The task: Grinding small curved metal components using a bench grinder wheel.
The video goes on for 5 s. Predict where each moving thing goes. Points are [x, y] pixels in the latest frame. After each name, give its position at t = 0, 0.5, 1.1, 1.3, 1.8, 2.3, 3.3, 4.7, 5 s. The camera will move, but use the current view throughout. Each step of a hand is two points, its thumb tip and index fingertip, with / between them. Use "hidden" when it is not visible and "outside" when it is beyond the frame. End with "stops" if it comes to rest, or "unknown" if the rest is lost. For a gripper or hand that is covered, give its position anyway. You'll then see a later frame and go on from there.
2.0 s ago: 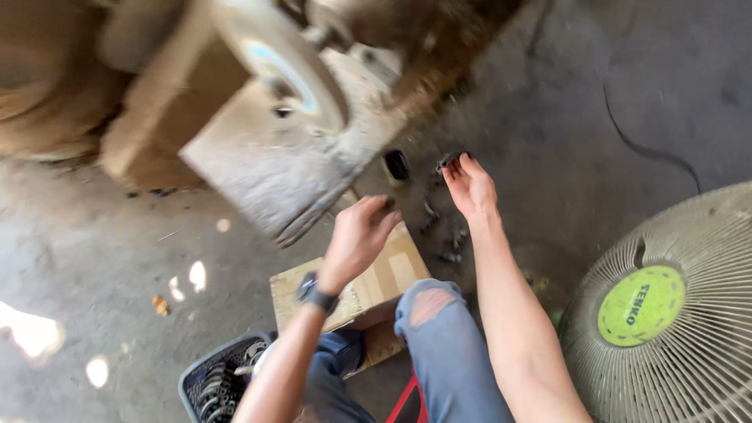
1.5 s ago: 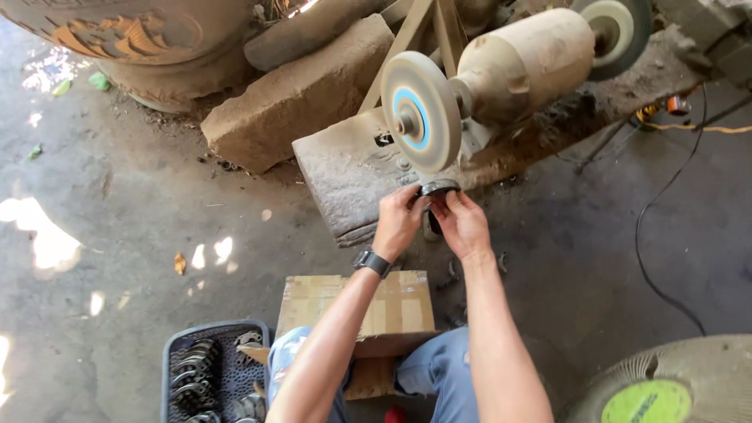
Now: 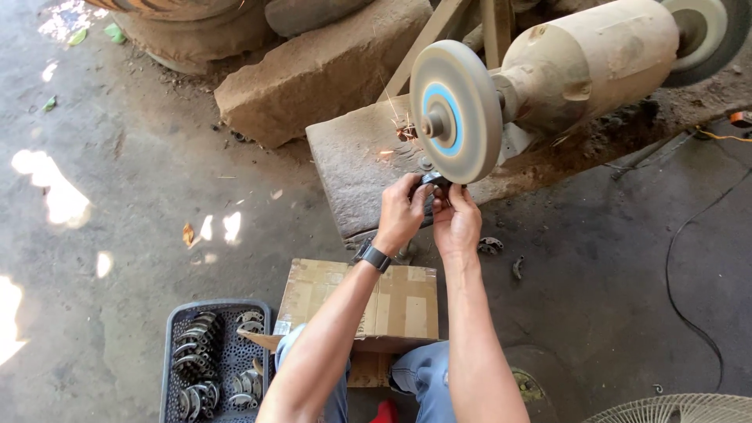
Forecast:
curved metal brake shoe: [432, 180] [421, 182] [438, 181] [441, 187] [417, 180] [416, 183] [430, 184] [432, 180] [430, 189]
left hand: [428, 186]/[426, 180] [413, 196]/[409, 190] [431, 191]/[427, 184] [436, 190]/[432, 184] [400, 191]/[398, 180] [409, 196]/[404, 189] [422, 194]/[419, 187] [428, 189]/[424, 184] [425, 188]/[422, 182]
right hand: [458, 182]/[452, 176] [440, 181]/[434, 175] [461, 182]/[455, 176] [469, 181]/[462, 176] [433, 183]/[427, 178] [435, 180]/[430, 172] [451, 181]/[447, 173] stops

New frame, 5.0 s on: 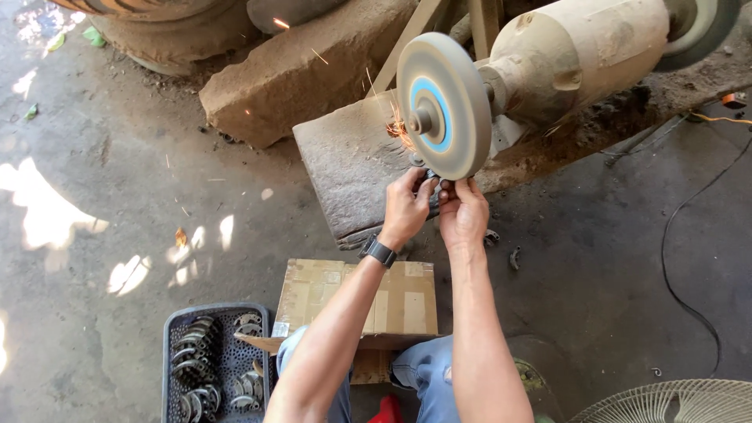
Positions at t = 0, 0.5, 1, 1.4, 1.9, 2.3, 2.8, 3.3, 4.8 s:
curved metal brake shoe: [437, 179] [437, 168] [427, 173] [424, 170] [433, 165] [424, 170] [423, 167] [430, 169] [417, 168]
left hand: [432, 178]/[429, 171] [421, 183]/[415, 170] [415, 192]/[407, 196] [414, 188]/[407, 190] [420, 181]/[416, 178] [411, 185]/[411, 182] [413, 181]/[410, 172] [422, 181]/[419, 167] [407, 180]/[404, 168]
right hand: [460, 173]/[457, 164] [452, 170]/[447, 161] [440, 172]/[435, 165] [438, 169]/[433, 162] [446, 165]/[441, 160] [439, 171]/[434, 166] [442, 169]/[437, 164] [454, 172]/[447, 167] [438, 171]/[431, 166]

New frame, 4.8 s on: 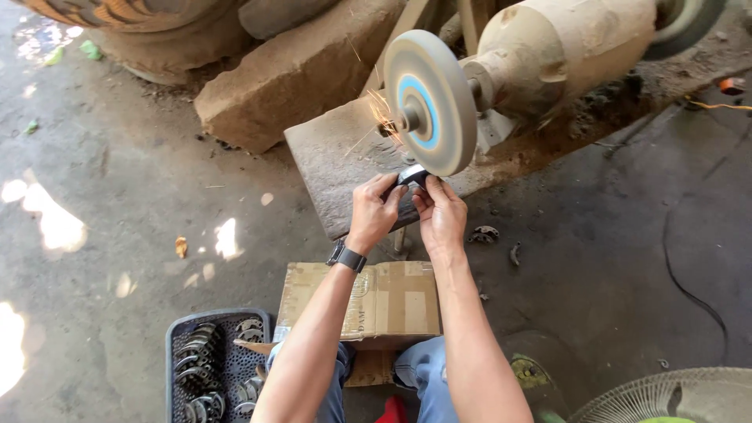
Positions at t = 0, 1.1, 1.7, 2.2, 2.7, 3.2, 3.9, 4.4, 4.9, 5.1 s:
curved metal brake shoe: [412, 175] [416, 172] [413, 173] [419, 175] [416, 171] [415, 176] [436, 177] [437, 177] [430, 175] [428, 175]
left hand: [403, 187]/[399, 176] [408, 186]/[403, 179] [405, 187]/[403, 176] [407, 190]/[404, 185] [407, 188]/[404, 184] [405, 190]/[403, 179] [430, 185]/[426, 176] [434, 184]/[429, 178] [418, 189]/[415, 179] [416, 189]/[413, 179]
right hand: [434, 178]/[427, 173] [436, 174]/[430, 169] [434, 175]/[430, 167] [437, 177]/[431, 173] [433, 174]/[427, 170] [435, 178]/[428, 175] [463, 176]/[458, 168] [465, 173]/[458, 166] [448, 175]/[441, 169] [445, 178]/[439, 172]

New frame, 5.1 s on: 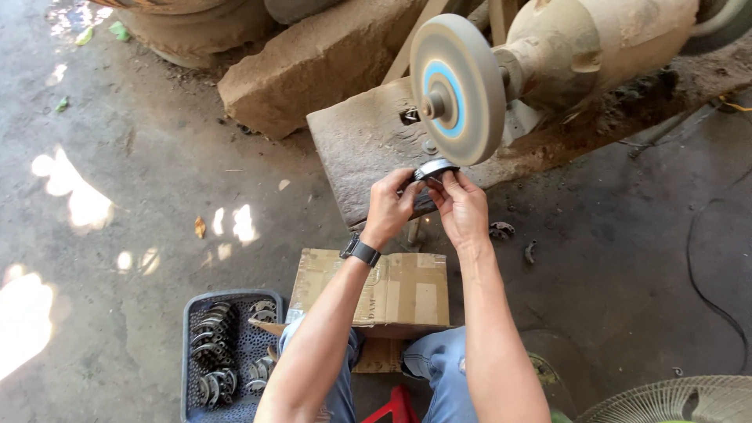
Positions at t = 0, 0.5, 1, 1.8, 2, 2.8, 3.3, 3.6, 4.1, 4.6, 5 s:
left hand: [421, 183]/[417, 172] [439, 178]/[436, 169] [436, 181]/[433, 173] [432, 174]/[430, 165] [434, 174]/[432, 164] [437, 185]/[431, 178] [434, 181]/[431, 172] [408, 183]/[404, 172] [422, 181]/[420, 171] [408, 179]/[407, 167] [411, 184]/[406, 183]
right hand: [450, 172]/[443, 166] [469, 167]/[463, 159] [464, 166]/[461, 159] [462, 171]/[455, 165] [466, 172]/[457, 166] [468, 170]/[463, 163] [467, 171]/[461, 164] [437, 174]/[430, 168] [450, 171]/[445, 160] [438, 171]/[433, 163] [438, 170]/[434, 162]

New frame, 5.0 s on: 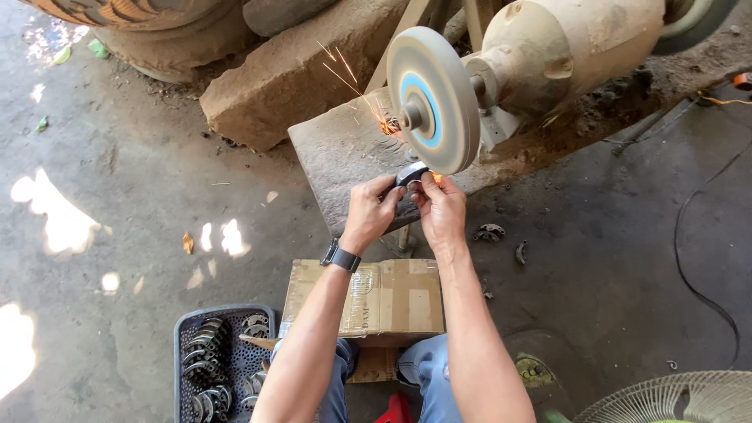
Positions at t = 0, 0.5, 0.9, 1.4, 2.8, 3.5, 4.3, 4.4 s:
curved metal brake shoe: [411, 173] [410, 171] [412, 173] [411, 171] [423, 172] [437, 173] [420, 175] [416, 177]
left hand: [400, 189]/[395, 188] [394, 187]/[392, 176] [395, 190]/[393, 179] [399, 187]/[398, 178] [413, 187]/[412, 199] [414, 182]/[417, 164] [401, 192]/[400, 175] [398, 194]/[397, 178]
right hand: [426, 174]/[422, 167] [424, 174]/[418, 166] [424, 179]/[419, 170] [427, 174]/[422, 169] [437, 171]/[432, 167] [448, 179]/[443, 169] [434, 178]/[430, 170] [431, 179]/[426, 170]

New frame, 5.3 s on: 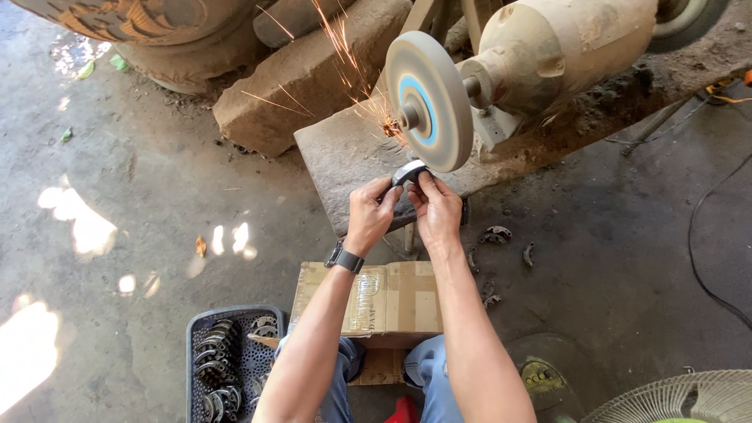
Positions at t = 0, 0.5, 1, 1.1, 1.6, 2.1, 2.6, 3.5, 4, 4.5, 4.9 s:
curved metal brake shoe: [409, 172] [410, 170] [414, 180] [417, 182] [421, 183] [438, 185] [418, 184] [440, 184] [399, 191] [334, 281] [339, 305]
left hand: [398, 189]/[395, 184] [397, 184]/[395, 175] [406, 190]/[403, 185] [410, 193]/[408, 191] [416, 193]/[414, 195] [432, 193]/[427, 192] [404, 198]/[400, 188] [437, 187]/[431, 189] [392, 209]/[389, 200] [338, 320]/[335, 295] [342, 346]/[340, 320]
right hand: [426, 175]/[419, 172] [428, 174]/[422, 170] [438, 176]/[430, 171] [439, 176]/[431, 171] [445, 175]/[438, 170] [463, 177]/[457, 172] [437, 186]/[431, 180] [469, 173]/[460, 170] [417, 181]/[406, 182] [342, 264]/[327, 263] [350, 293]/[332, 287]

